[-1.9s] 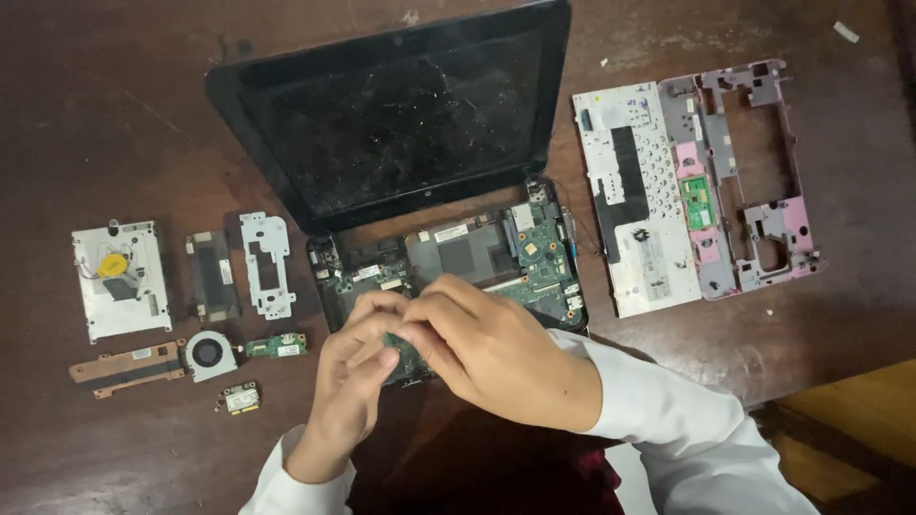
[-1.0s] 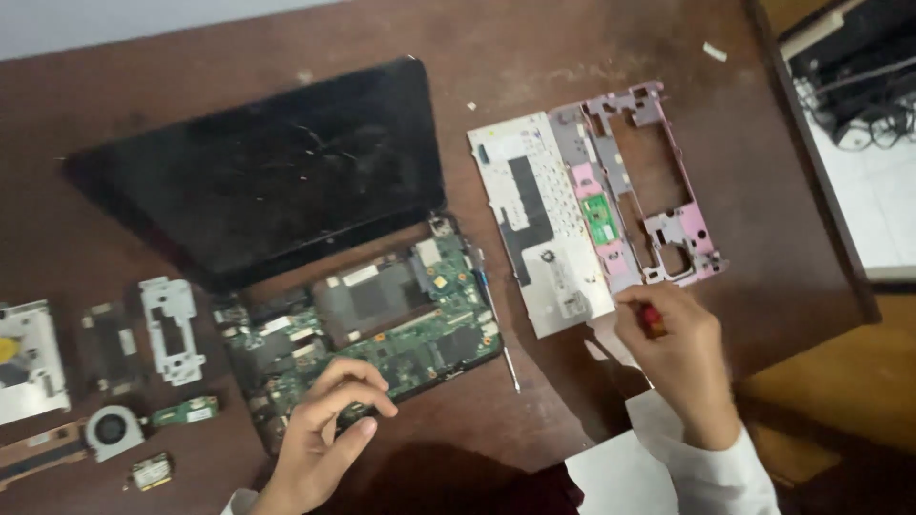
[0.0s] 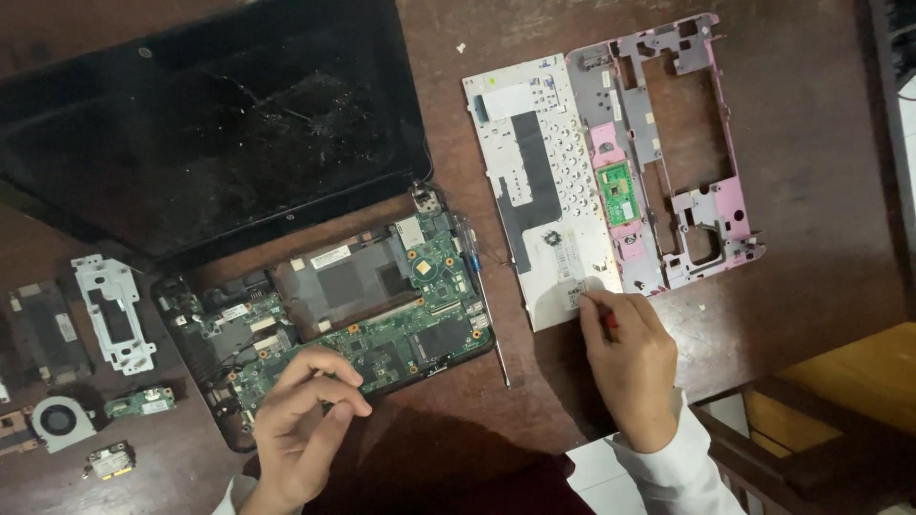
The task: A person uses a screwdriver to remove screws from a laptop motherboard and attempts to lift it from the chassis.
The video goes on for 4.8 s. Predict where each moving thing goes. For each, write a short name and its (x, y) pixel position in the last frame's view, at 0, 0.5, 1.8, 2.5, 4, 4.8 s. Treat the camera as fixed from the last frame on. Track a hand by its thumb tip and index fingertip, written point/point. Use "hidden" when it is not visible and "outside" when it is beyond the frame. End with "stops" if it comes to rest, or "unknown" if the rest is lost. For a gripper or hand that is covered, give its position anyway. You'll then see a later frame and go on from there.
yellow screwdriver with red cap: (608, 323) (607, 323) (522, 403) (510, 463) (420, 422) (380, 450)
left hand: (348, 396)/(368, 411) (350, 394)/(370, 414) (379, 423)/(381, 397) (401, 435)/(404, 392) (399, 431)/(392, 392) (393, 420)/(401, 436)
right hand: (587, 300)/(592, 294) (585, 303)/(587, 295) (536, 384)/(539, 400) (498, 431)/(529, 479) (409, 435)/(459, 472) (399, 497)/(380, 480)

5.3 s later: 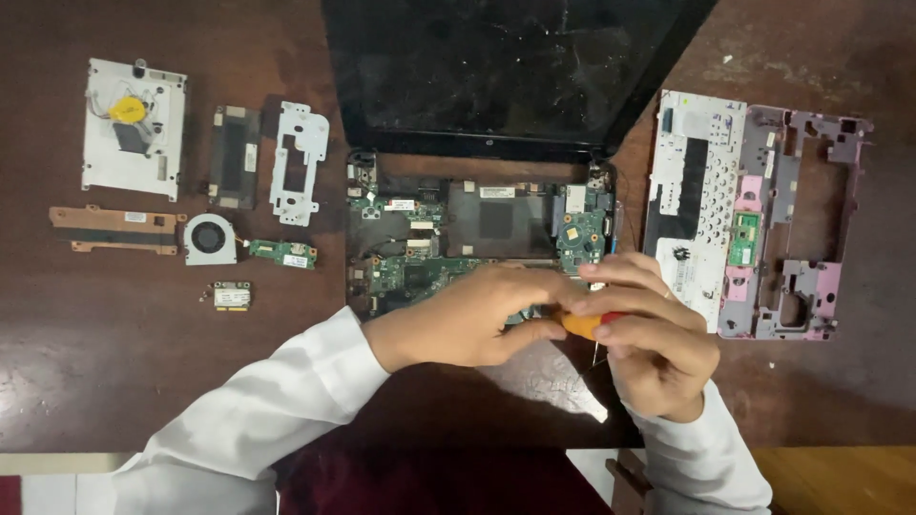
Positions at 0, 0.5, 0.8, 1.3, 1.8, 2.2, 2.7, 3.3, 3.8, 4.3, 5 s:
yellow screwdriver with red cap: (578, 323) (576, 310) (575, 313) (576, 320) (576, 322) (577, 318) (575, 326) (579, 333) (581, 328) (589, 327) (620, 409)
left hand: (575, 339)/(581, 321) (524, 345)/(537, 294) (503, 330)/(505, 314) (515, 317)/(512, 315) (496, 299)/(506, 305) (509, 312)/(511, 311) (519, 319)/(518, 317) (509, 316)/(503, 323) (517, 321)/(513, 321) (514, 309)/(507, 316) (578, 348)/(565, 366)
right hand: (602, 335)/(588, 337) (621, 322)/(598, 297) (595, 327)/(595, 305) (622, 339)/(595, 324) (636, 342)/(602, 340) (607, 331)/(598, 317) (597, 351)/(595, 338) (622, 354)/(598, 334) (650, 336)/(631, 373) (657, 344)/(642, 370) (566, 367)/(571, 357)

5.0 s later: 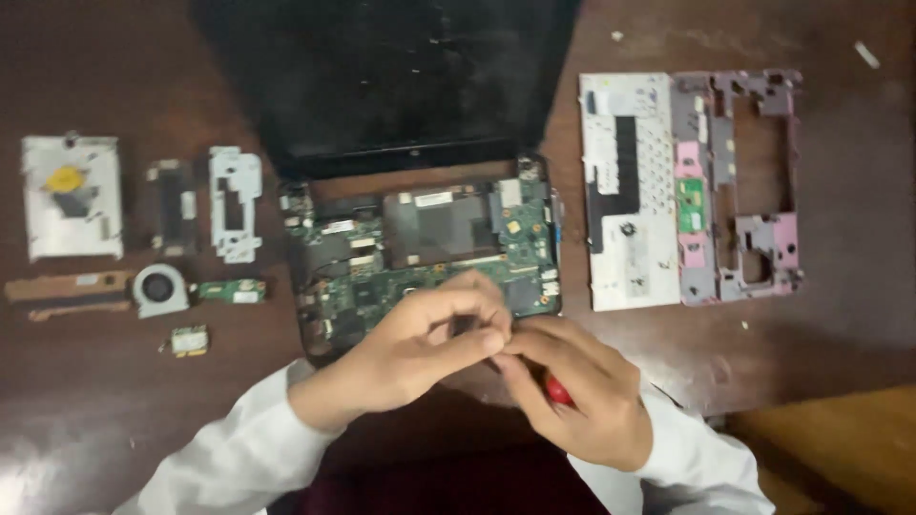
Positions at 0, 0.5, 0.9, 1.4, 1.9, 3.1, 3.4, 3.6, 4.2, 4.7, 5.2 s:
yellow screwdriver with red cap: (555, 386) (557, 401) (712, 380) (665, 316) (664, 313) (604, 305) (643, 251) (602, 186) (590, 169) (581, 174) (594, 177)
left hand: (503, 332)/(499, 353) (496, 350)/(498, 360) (452, 344)/(473, 335) (417, 336)/(450, 335) (422, 336)/(451, 333) (435, 351)/(431, 283) (398, 341)/(432, 294) (397, 334)/(429, 298) (422, 331)/(436, 298) stops
right hand: (500, 354)/(503, 343) (502, 359)/(509, 352) (675, 337)/(676, 338) (652, 298)/(650, 291) (648, 294)/(648, 287) (588, 309)/(621, 287) (616, 245)/(676, 229) (581, 178)/(627, 171) (562, 164)/(621, 143) (559, 173)/(607, 162) (584, 181)/(640, 156)

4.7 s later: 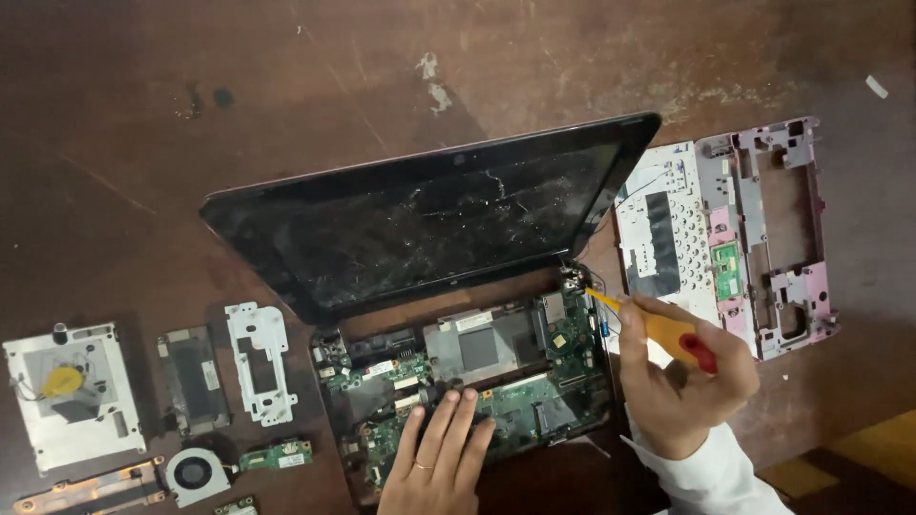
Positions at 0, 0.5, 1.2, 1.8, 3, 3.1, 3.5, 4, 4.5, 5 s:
yellow screwdriver with red cap: (657, 328) (661, 311) (669, 367) (677, 349) (684, 352) (678, 344) (673, 343) (693, 342) stops
left hand: (484, 455)/(491, 423) (482, 458)/(492, 426) (602, 421)/(570, 369) (610, 360)/(576, 305) (594, 353)/(579, 305) (593, 353)/(579, 303) (596, 353)/(582, 305) (597, 352)/(579, 303) (598, 354)/(559, 294) (599, 354)/(574, 298)
right hand: (623, 313)/(696, 331) (648, 314)/(713, 295) (677, 375)/(666, 354) (706, 353)/(690, 323) (704, 363)/(703, 335) (668, 353)/(696, 324) (675, 346)/(694, 326) (702, 349)/(727, 320) (724, 351)/(721, 338) (719, 349)/(728, 339)

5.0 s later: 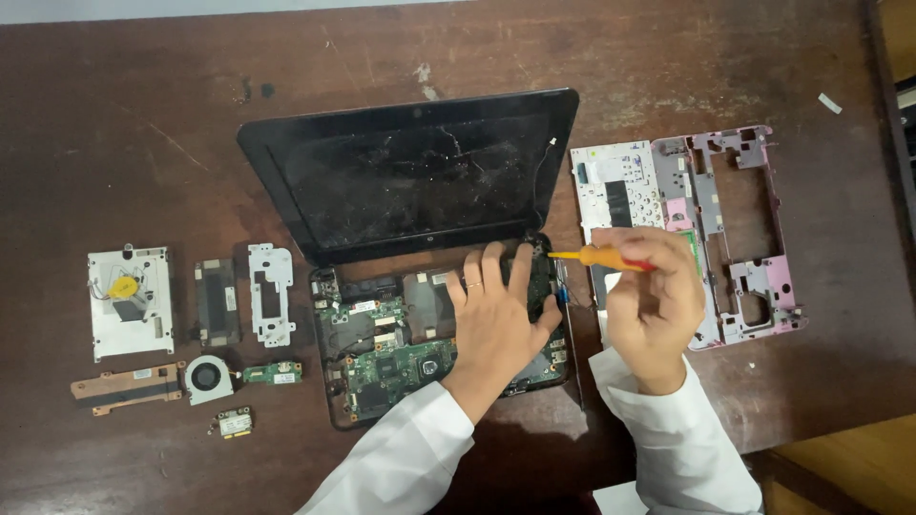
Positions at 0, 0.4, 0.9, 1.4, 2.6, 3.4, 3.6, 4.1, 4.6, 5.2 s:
yellow screwdriver with red cap: (598, 257) (596, 256) (605, 268) (642, 282) (608, 460) (495, 383) (494, 378) (502, 377) (538, 405) (596, 265)
left hand: (549, 302)/(524, 246) (549, 303)/(522, 245) (551, 303)/(526, 242) (533, 275)/(537, 272) (566, 424)/(557, 437) (500, 415)/(501, 424) (496, 407)/(498, 416) (498, 406)/(501, 415) (516, 431)/(518, 440) (507, 409)/(526, 389)
right hand: (622, 266)/(622, 250) (610, 258)/(608, 228) (598, 270)/(630, 270) (645, 286)/(698, 287) (564, 441)/(572, 432) (659, 353)/(658, 350) (653, 348)/(650, 342) (650, 346)/(649, 337) (591, 434)/(617, 350) (588, 267)/(636, 255)

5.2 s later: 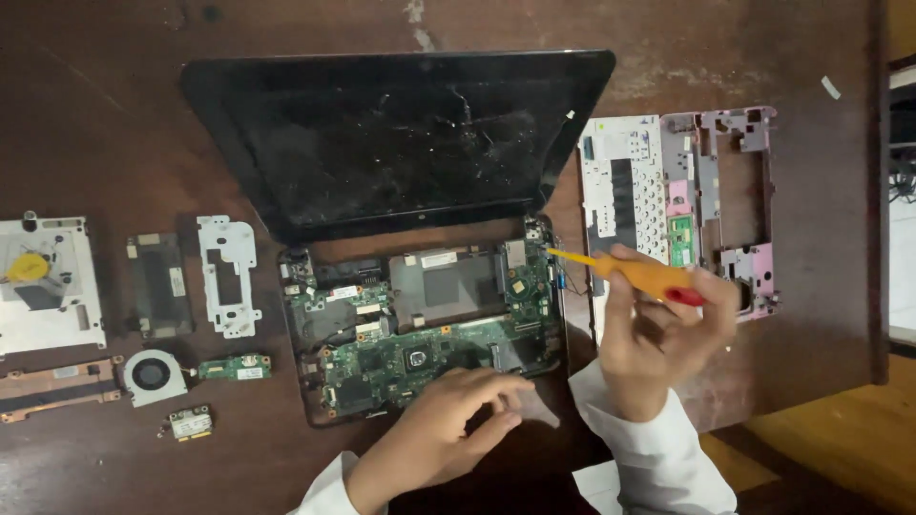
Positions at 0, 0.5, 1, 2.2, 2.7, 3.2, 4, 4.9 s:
yellow screwdriver with red cap: (634, 272) (602, 253) (588, 248) (589, 261) (599, 254) (589, 256) (611, 251) (614, 243)
right hand: (619, 270)/(690, 269) (596, 253)/(648, 246) (575, 248)/(619, 238) (626, 262)/(612, 258) (577, 267)/(609, 239) (599, 258)/(610, 245) (645, 260)/(643, 216) (660, 254)/(662, 225)

